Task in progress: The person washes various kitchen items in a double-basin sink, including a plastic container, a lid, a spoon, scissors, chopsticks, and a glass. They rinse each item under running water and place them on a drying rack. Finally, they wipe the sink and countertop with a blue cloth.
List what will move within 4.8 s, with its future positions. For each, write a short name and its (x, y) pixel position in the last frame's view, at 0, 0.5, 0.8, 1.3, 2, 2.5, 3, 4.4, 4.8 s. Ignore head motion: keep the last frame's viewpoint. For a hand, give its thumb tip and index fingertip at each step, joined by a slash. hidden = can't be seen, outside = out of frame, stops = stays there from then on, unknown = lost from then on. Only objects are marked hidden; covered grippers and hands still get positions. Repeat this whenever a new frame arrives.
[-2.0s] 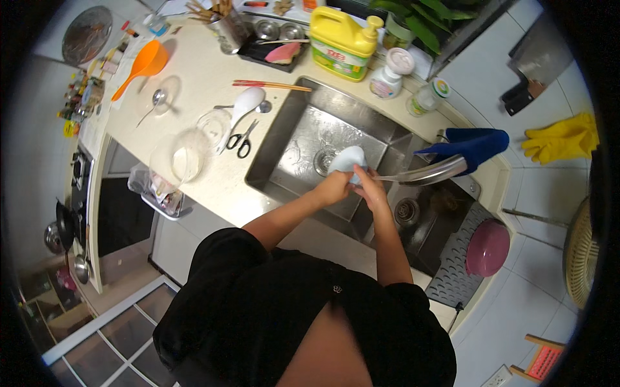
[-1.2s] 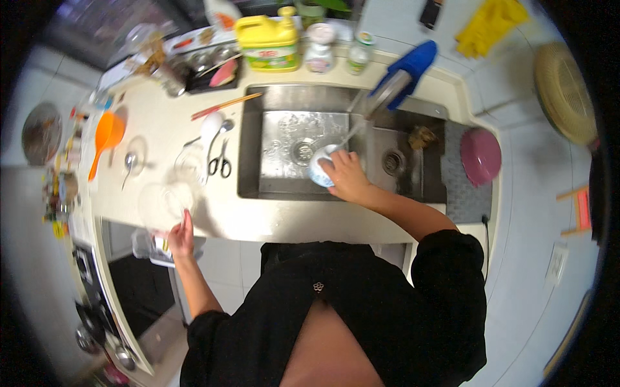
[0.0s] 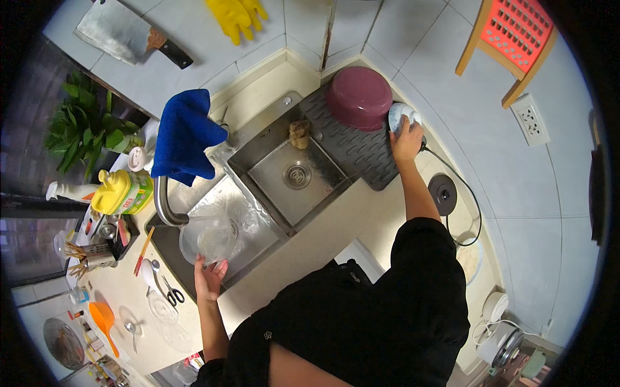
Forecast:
clear plastic container: (207, 238) (221, 228) (221, 226) (224, 230) (227, 221) (225, 215) (224, 218) (223, 220) (231, 218)
purple plastic basin: (359, 98) (359, 98) (351, 102) (359, 99) (333, 149) (307, 19) outside outside outside
left hand: (202, 258)/(205, 253) (213, 251)/(209, 247) (217, 249)/(214, 244) (220, 250)/(215, 246) (224, 248)/(220, 237) (224, 238)/(225, 228) (221, 234)/(228, 230) (221, 239)/(224, 230) (227, 239)/(229, 230)
right hand: (394, 133)/(405, 115) (381, 127)/(391, 111) (363, 126)/(362, 130) (357, 136)/(358, 134) (357, 113)/(353, 112) outside unknown

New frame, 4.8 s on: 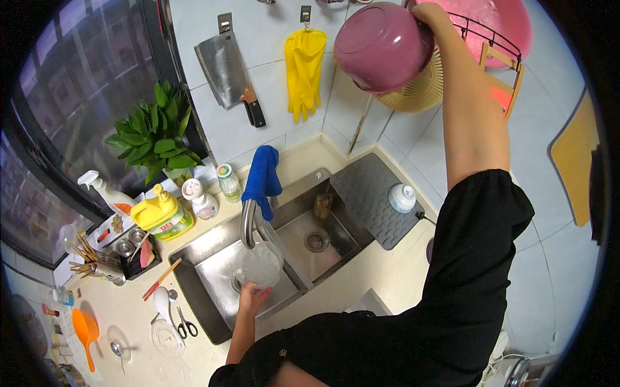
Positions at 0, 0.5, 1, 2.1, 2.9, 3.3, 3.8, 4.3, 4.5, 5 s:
clear plastic container: (261, 265) (266, 265) (262, 267) (262, 265) (263, 267) (254, 269) (256, 282) (252, 273) (254, 271) (244, 261)
purple plastic basin: (384, 47) (381, 45) (380, 48) (403, 61) (398, 85) stops
left hand: (254, 283)/(254, 278) (259, 282)/(258, 277) (255, 286)/(254, 280) (257, 285)/(258, 273) (251, 288)/(242, 271) (246, 291)/(239, 273) (240, 300)/(237, 280) (239, 295)/(239, 279) (248, 287)/(242, 275) (241, 257)/(246, 251)
right hand: (411, 18)/(413, 21) (421, 11)/(424, 12) (422, 18)/(424, 18) (451, 70)/(455, 77) (261, 263)/(263, 258) (247, 257)/(246, 257) (251, 260)/(248, 257) (270, 263)/(263, 260) (273, 259)/(266, 253) (259, 264)/(245, 255)

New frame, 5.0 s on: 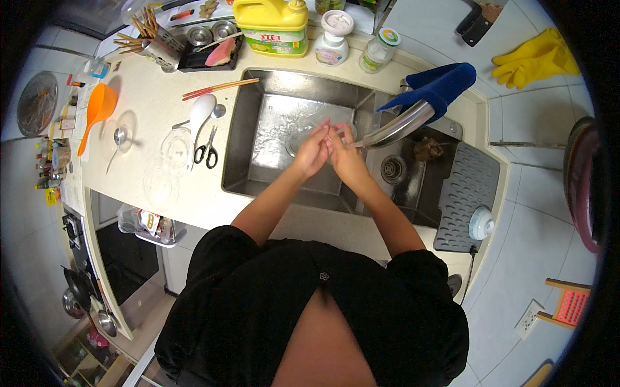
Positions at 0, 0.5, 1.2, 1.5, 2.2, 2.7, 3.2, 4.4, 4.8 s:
clear plastic container: (325, 134) (330, 141) (297, 166) (295, 156) (367, 187) (447, 183) (492, 169) (492, 175) (492, 175)
smaller clear plastic lid: (178, 149) (178, 149) (178, 149) (178, 149) (173, 149) (307, 134) (317, 145) (319, 150) (331, 145)
left hand: (324, 128)/(334, 125) (307, 135)/(313, 136) (265, 151)/(268, 151) (199, 171)/(206, 172) (171, 169)/(173, 173) (291, 146)/(291, 147) (302, 157)/(301, 158) (308, 132)/(314, 130) (313, 135)/(321, 132)
right hand: (336, 149)/(332, 130) (347, 114)/(342, 120) (329, 149)/(325, 151) (322, 151)/(321, 149) (396, 195)/(391, 193) (448, 209)/(446, 209) (483, 188)/(481, 184) (328, 154)/(328, 143) (348, 137)/(349, 130)

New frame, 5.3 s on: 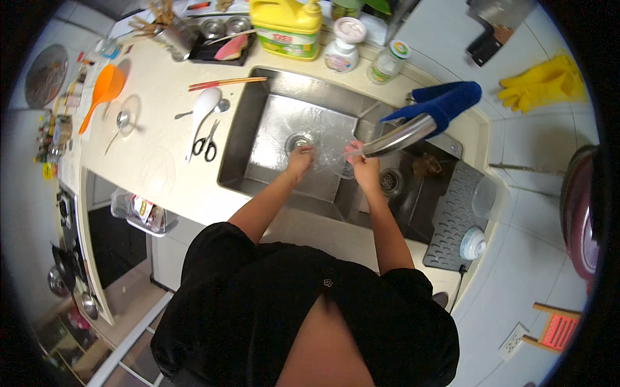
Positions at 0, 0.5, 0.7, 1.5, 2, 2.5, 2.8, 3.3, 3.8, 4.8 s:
smaller clear plastic lid: (334, 155) (316, 165) (305, 179) (387, 190) (441, 207) (456, 179) (472, 190) stops
larger clear plastic lid: (158, 172) (158, 172) (158, 167) (181, 147) (319, 148) (315, 148) (318, 149) (318, 148) (324, 143) (315, 152)
left hand: (314, 151)/(314, 149) (171, 177)/(168, 177) (155, 192)/(152, 198) (159, 170)/(162, 170) (292, 155)/(289, 155) (291, 157)/(288, 156) (293, 160)/(290, 158) (295, 162)/(292, 160) (298, 155)/(298, 153) (302, 165)/(309, 140)
right hand: (353, 155)/(351, 147) (325, 173)/(321, 168) (312, 194)/(306, 190) (376, 205)/(380, 196) (443, 227)/(444, 223) (448, 198)/(448, 196) (460, 204)/(460, 201) (464, 201)/(462, 200) (344, 166)/(355, 157) (318, 146)/(322, 131)

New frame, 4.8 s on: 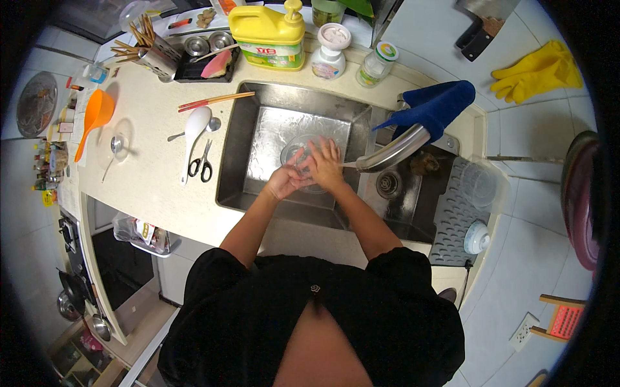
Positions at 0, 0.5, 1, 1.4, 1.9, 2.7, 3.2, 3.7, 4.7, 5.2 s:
larger clear plastic lid: (311, 163) (329, 162) (326, 181) (369, 200) (483, 231) (504, 216) stops
white rice paddle: (193, 134) (193, 134) (194, 127) (234, 124) (309, 159) (313, 164) (314, 167) (322, 167) (323, 143) (314, 146)
left hand: (300, 178)/(304, 150) (308, 170)/(307, 161) (190, 148)/(179, 140) (217, 151)/(217, 140) (294, 172)/(293, 166) (298, 175)/(296, 168) (308, 183)/(307, 173) (321, 183)/(323, 170) (322, 135)/(326, 135) (287, 128)/(288, 124)
right hand: (314, 156)/(316, 141) (341, 162)/(341, 153) (344, 190)/(340, 181) (387, 208)/(386, 204) (474, 256)/(477, 254) (497, 233)/(496, 232) (417, 219)/(412, 213) (315, 137)/(316, 137) (333, 166)/(327, 176) (342, 165)/(337, 171)

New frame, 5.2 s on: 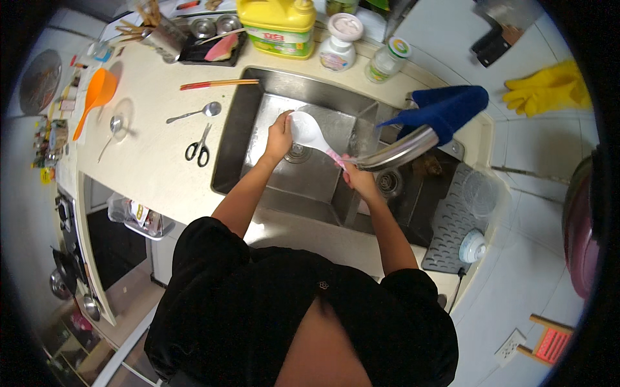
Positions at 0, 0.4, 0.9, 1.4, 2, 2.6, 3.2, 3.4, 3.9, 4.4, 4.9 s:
white rice paddle: (315, 138) (318, 145) (383, 192) (457, 234) (463, 222) stops
black-handled scissors: (200, 148) (203, 135) (258, 151) (329, 174) (332, 174) (340, 163) (399, 192) (452, 233) (463, 238) (556, 283) (552, 192)
small metal spoon: (198, 112) (198, 112) (198, 112) (198, 112) (198, 112) (192, 113) (296, 159) (315, 165) (316, 165) (331, 162) (327, 160)
left hand: (289, 118)/(290, 113) (208, 138)/(200, 134) (258, 137)/(257, 136) (330, 165)/(332, 162) (332, 163)/(332, 159) (211, 118)/(214, 107) (309, 138)/(311, 138) (326, 148)/(330, 147) (323, 149)/(330, 150) (332, 145)/(338, 148) (340, 140)/(343, 142)
right hand: (342, 160)/(336, 165) (336, 166)/(337, 163) (390, 228)/(394, 221) (441, 254)/(446, 254) (381, 201)/(382, 194) (356, 171)/(352, 172) (410, 212)/(410, 203) (450, 247)/(449, 241) (472, 252)/(473, 244) (578, 275)/(575, 268) (566, 147)/(559, 136)

